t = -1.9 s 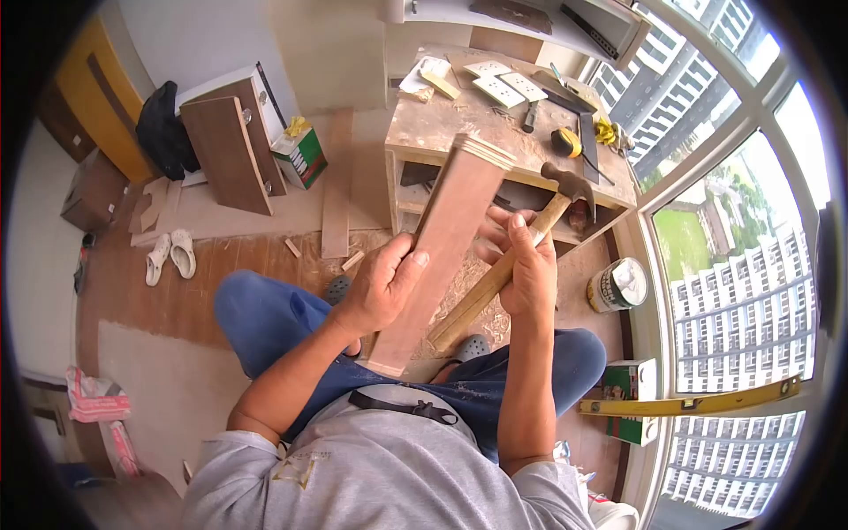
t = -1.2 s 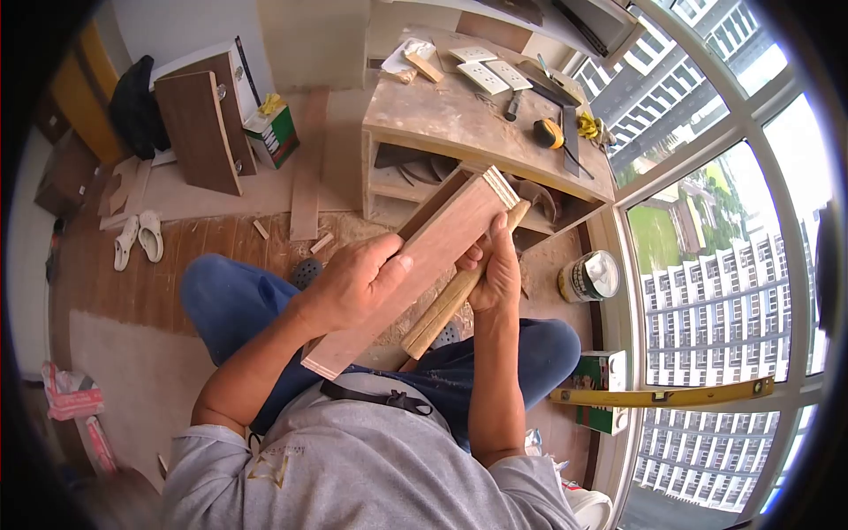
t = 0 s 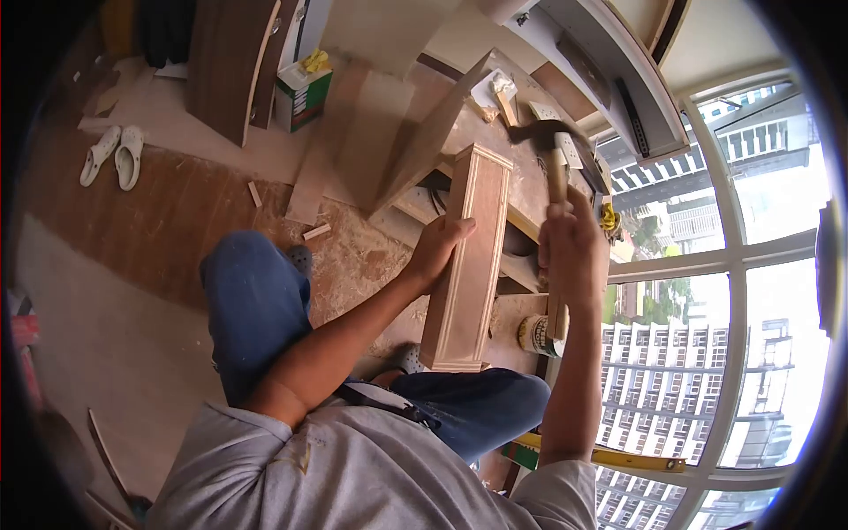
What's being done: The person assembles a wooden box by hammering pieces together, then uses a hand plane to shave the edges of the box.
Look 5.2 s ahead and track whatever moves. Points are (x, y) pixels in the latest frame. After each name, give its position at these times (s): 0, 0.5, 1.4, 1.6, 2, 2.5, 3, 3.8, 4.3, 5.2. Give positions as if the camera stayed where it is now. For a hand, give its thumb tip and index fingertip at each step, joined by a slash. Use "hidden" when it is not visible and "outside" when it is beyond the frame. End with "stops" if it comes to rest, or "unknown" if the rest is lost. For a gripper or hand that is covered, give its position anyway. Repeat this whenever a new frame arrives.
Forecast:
long narrow wooden box: (469, 260) (470, 259) (463, 252) (461, 250) (457, 253) (455, 255) (458, 247) (479, 282) (478, 282) (458, 266)
claw hammer with wooden handle: (558, 199) (533, 190) (539, 198) (535, 194) (510, 190) (509, 192) (582, 210) (585, 287) (578, 295) (519, 291)
left hand: (471, 217)/(473, 224) (471, 222)/(470, 226) (466, 211)/(472, 220) (462, 212)/(466, 217) (463, 216)/(469, 219) (464, 212)/(467, 216) (471, 223)/(469, 218) (506, 317)/(497, 302) (484, 310)/(484, 303) (444, 295)/(435, 279)
right hand: (556, 202)/(549, 184) (531, 199)/(532, 179) (535, 205)/(539, 187) (532, 204)/(537, 186) (506, 193)/(514, 169) (506, 201)/(514, 179) (578, 220)/(576, 204) (584, 273)/(580, 266) (575, 289)/(577, 272) (491, 281)/(512, 276)

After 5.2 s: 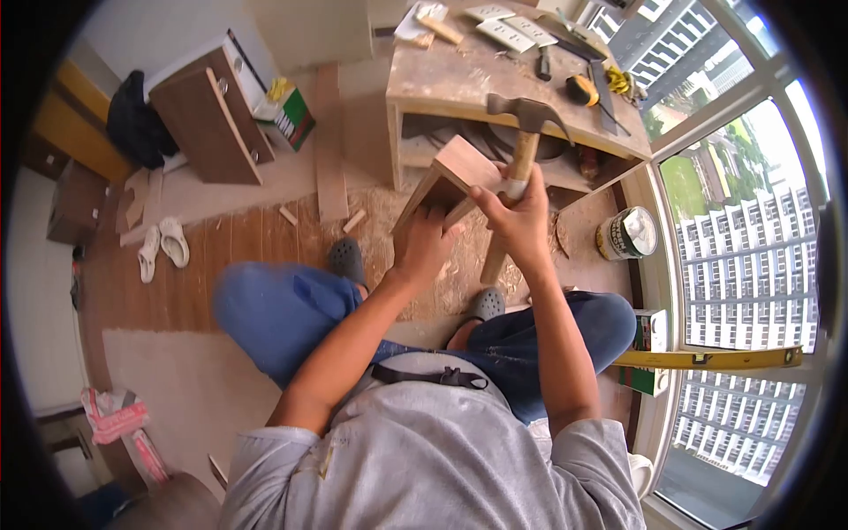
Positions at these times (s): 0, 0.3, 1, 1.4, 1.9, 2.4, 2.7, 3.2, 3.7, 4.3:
long narrow wooden box: (448, 185) (417, 197) (414, 212) (408, 212) (415, 210) (419, 203) (416, 196) (415, 187) (413, 196) (409, 193)
claw hammer with wooden handle: (515, 183) (441, 189) (450, 201) (520, 225) (504, 222) (509, 218) (505, 212) (495, 208) (477, 215) (448, 196)
left hand: (458, 222)/(442, 210) (376, 206)/(377, 210) (416, 181)/(414, 183) (400, 176)/(401, 177) (400, 173)/(398, 173) (401, 179)/(400, 180) (395, 182)/(395, 183) (400, 179)/(399, 180) (401, 177)/(402, 172) (409, 175)/(405, 172)
right hand: (475, 183)/(503, 170) (416, 197)/(437, 180) (426, 206)/(440, 197) (498, 216)/(505, 220) (485, 222)/(497, 229) (492, 216)/(504, 219) (487, 212)/(499, 213) (478, 212)/(488, 209) (464, 219)/(474, 215) (446, 199)/(450, 180)

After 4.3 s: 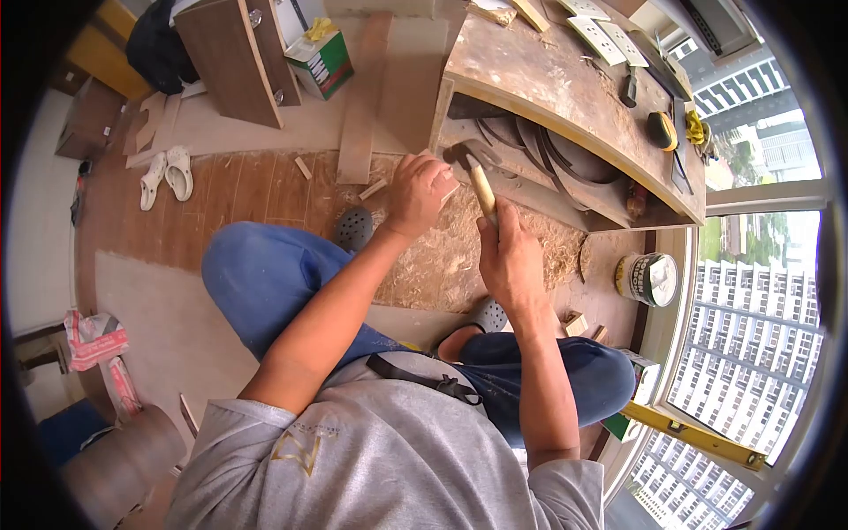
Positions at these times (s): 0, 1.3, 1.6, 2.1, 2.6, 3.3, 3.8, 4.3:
claw hammer with wooden handle: (490, 215) (506, 226) (495, 225) (506, 232) (506, 225) (476, 231) (479, 227) (485, 227)
left hand: (448, 169)/(444, 163) (454, 183)/(450, 177) (449, 184)/(450, 176) (442, 182)/(447, 177) (435, 160)/(414, 156) (430, 162)/(413, 157) (428, 156)/(413, 151) (426, 164)/(411, 159)
right hand: (486, 218)/(497, 195) (497, 232)/(510, 209) (486, 231)/(498, 213) (497, 234)/(507, 224) (498, 234)/(508, 214) (473, 244)/(484, 227) (478, 232)/(487, 217) (476, 237)/(485, 224)

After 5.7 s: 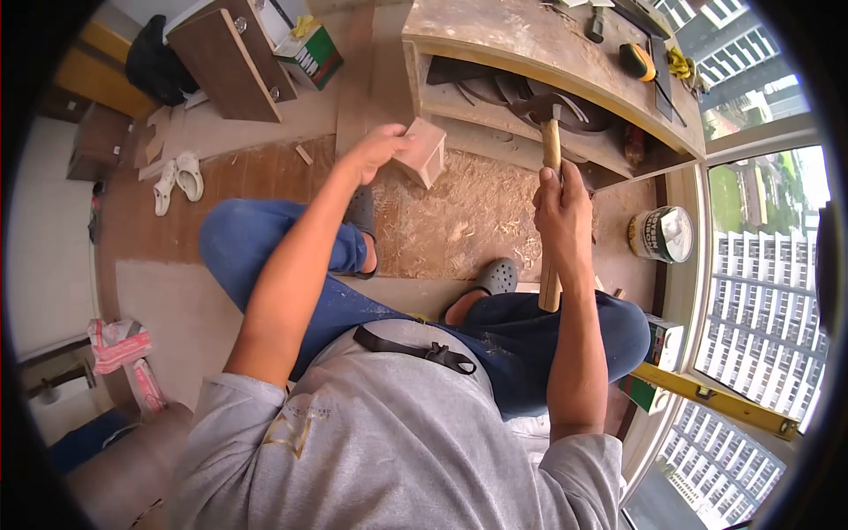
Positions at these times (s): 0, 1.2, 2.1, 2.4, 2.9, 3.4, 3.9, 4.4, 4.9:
claw hammer with wooden handle: (553, 179) (579, 172) (581, 177) (566, 174) (559, 179) (552, 178) (528, 181) (488, 168) (483, 156)
left hand: (417, 133)/(423, 134) outside (403, 120)/(410, 120) (415, 173)/(416, 175) (439, 98)/(441, 99) (445, 116)/(441, 116) (450, 124)/(448, 121) stops
right hand: (547, 166)/(545, 169) (574, 174)/(573, 170) (573, 177)/(565, 175) (558, 169)/(550, 172) (551, 177)/(547, 188) (543, 179)/(541, 189) (516, 180)/(518, 183) (478, 173)/(491, 163) (472, 164)/(484, 154)

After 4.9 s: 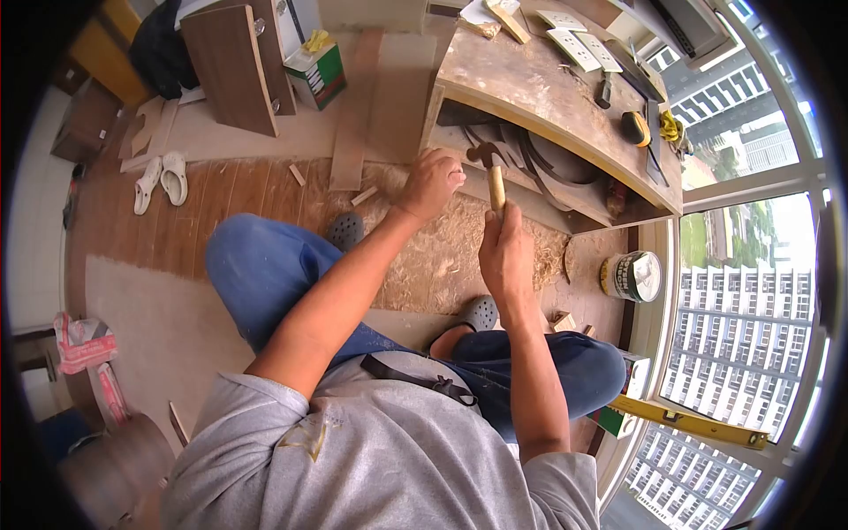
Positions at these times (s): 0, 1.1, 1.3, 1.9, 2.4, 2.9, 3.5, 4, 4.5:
claw hammer with wooden handle: (498, 208) (491, 202) (499, 193) (498, 199) (489, 209) (491, 201) (559, 242) (600, 256) (617, 262)
left hand: (463, 172)/(456, 170) (445, 152)/(430, 156) (441, 150)/(421, 154) (442, 150)/(422, 155) (444, 149)/(426, 154) (444, 151)/(425, 154) (437, 140)/(421, 138) (596, 93)/(596, 90) (586, 75)/(585, 77)
right hand: (488, 215)/(498, 206) (483, 213)/(491, 202) (492, 199)/(504, 182) (490, 206)/(502, 187) (480, 215)/(489, 210) (485, 208)/(494, 203) (556, 242)/(551, 236) (596, 255)/(586, 259) (617, 262)/(606, 267)

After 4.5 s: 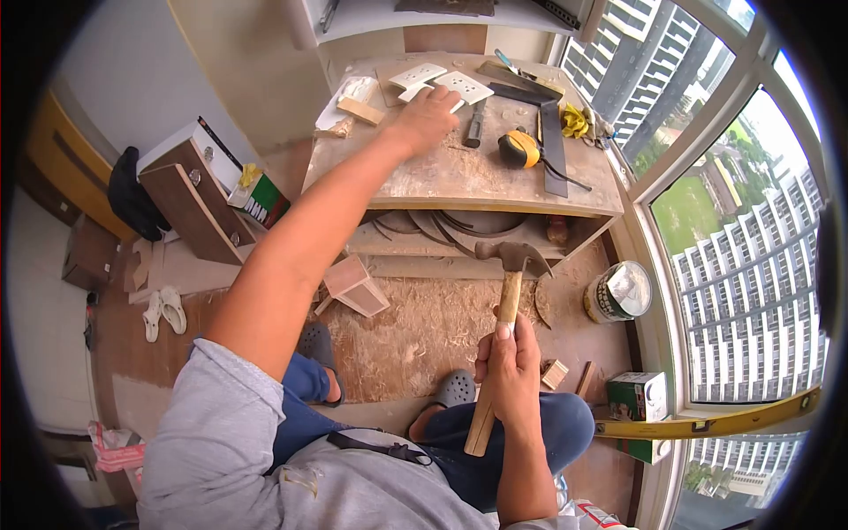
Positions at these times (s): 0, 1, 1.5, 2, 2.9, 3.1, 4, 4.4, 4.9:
claw hammer with wooden handle: (505, 319) (461, 323) (428, 332) (368, 312) (381, 319) (360, 307) (363, 298) (365, 300) (350, 304)
left hand: (440, 123)/(445, 125) (317, 261)/(319, 262) (341, 273)/(341, 270) (340, 274)/(338, 270) (324, 261)/(327, 254) (347, 256)/(347, 252) (348, 259)/(348, 260) stops
right hand: (501, 320)/(494, 329) (454, 325)/(451, 314) (420, 331)/(419, 334) (359, 318)/(369, 302) (371, 326)/(382, 312) (350, 317)/(360, 297) (352, 311)/(361, 300) (355, 314)/(362, 299) (342, 312)/(349, 291)

